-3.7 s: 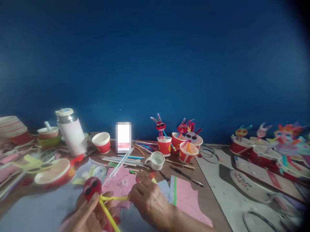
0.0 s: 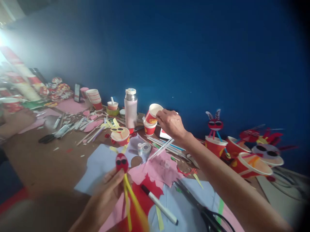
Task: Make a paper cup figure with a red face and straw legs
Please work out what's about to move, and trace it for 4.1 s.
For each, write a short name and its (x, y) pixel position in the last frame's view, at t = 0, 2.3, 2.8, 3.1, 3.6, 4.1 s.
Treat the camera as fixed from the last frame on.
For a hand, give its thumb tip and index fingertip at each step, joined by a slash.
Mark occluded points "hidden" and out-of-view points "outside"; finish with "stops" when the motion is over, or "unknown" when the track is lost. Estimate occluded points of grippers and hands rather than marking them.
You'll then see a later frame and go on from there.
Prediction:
red-faced figure with yellow straw legs: hidden hidden (151, 203) (151, 200) (153, 207) (155, 210)
red paper cup with yellow emblem: (154, 114) hidden (152, 173) (153, 170) (162, 184) (168, 189)
black-handled scissors: (201, 209) hidden hidden hidden (187, 209) (187, 210)

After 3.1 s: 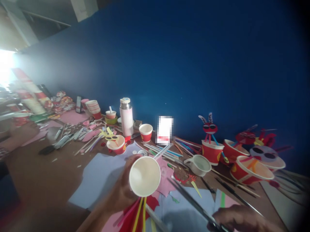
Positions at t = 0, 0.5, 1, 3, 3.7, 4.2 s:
red-faced figure with yellow straw legs: (141, 209) (145, 218) (147, 221) (147, 209) hidden hidden
red paper cup with yellow emblem: (145, 177) (156, 192) (162, 198) (159, 183) hidden hidden
black-handled scissors: hidden (181, 220) (182, 221) (178, 207) (177, 210) (175, 212)
left hand: (143, 187)/(140, 157) (153, 193)/(156, 170) (159, 201)/(164, 177) (152, 169)/(151, 169) unknown

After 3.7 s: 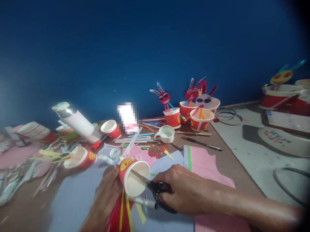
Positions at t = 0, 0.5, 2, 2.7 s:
red-faced figure with yellow straw legs: hidden hidden (115, 199) (114, 208)
right hand: (167, 196)/(161, 198) (162, 195)/(154, 199) (141, 194)/(145, 197) (153, 197)/(144, 185)

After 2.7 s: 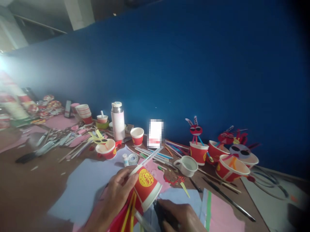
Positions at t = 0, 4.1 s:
red-faced figure with yellow straw legs: (130, 209) (128, 201)
red paper cup with yellow emblem: (146, 188) (139, 174)
black-handled scissors: (160, 212) (162, 196)
left hand: (138, 173)/(140, 168) (132, 166)/(137, 161)
right hand: (163, 224)/(154, 205) (167, 216)/(162, 209)

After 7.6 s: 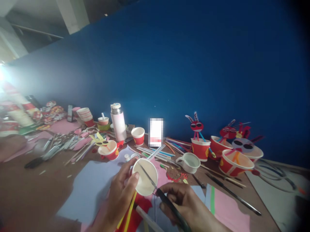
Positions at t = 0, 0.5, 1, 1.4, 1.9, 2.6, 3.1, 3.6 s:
red-faced figure with yellow straw legs: (130, 206) (132, 205) (134, 205) (135, 204) (151, 182) (129, 205) (133, 203) (128, 224)
red paper cup with yellow emblem: (144, 177) (150, 180) (156, 182) (163, 203) outside (133, 170) (141, 174) (144, 173)
black-handled scissors: (160, 193) (176, 184) (173, 178) (171, 179) (159, 194) (162, 199) (162, 194) (162, 194)
right hand: (155, 204)/(157, 203) (172, 194)/(171, 193) (168, 183)/(167, 174) (174, 190)/(168, 180) (176, 209)/(164, 194) (159, 224)/(164, 216) (157, 212)/(163, 208) (154, 210)/(162, 206)

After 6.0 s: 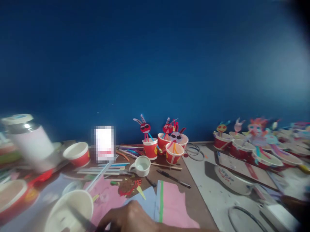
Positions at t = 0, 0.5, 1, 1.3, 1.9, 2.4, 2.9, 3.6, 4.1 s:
black-handled scissors: (89, 225) outside outside outside outside outside (101, 228) (101, 230) (99, 231)

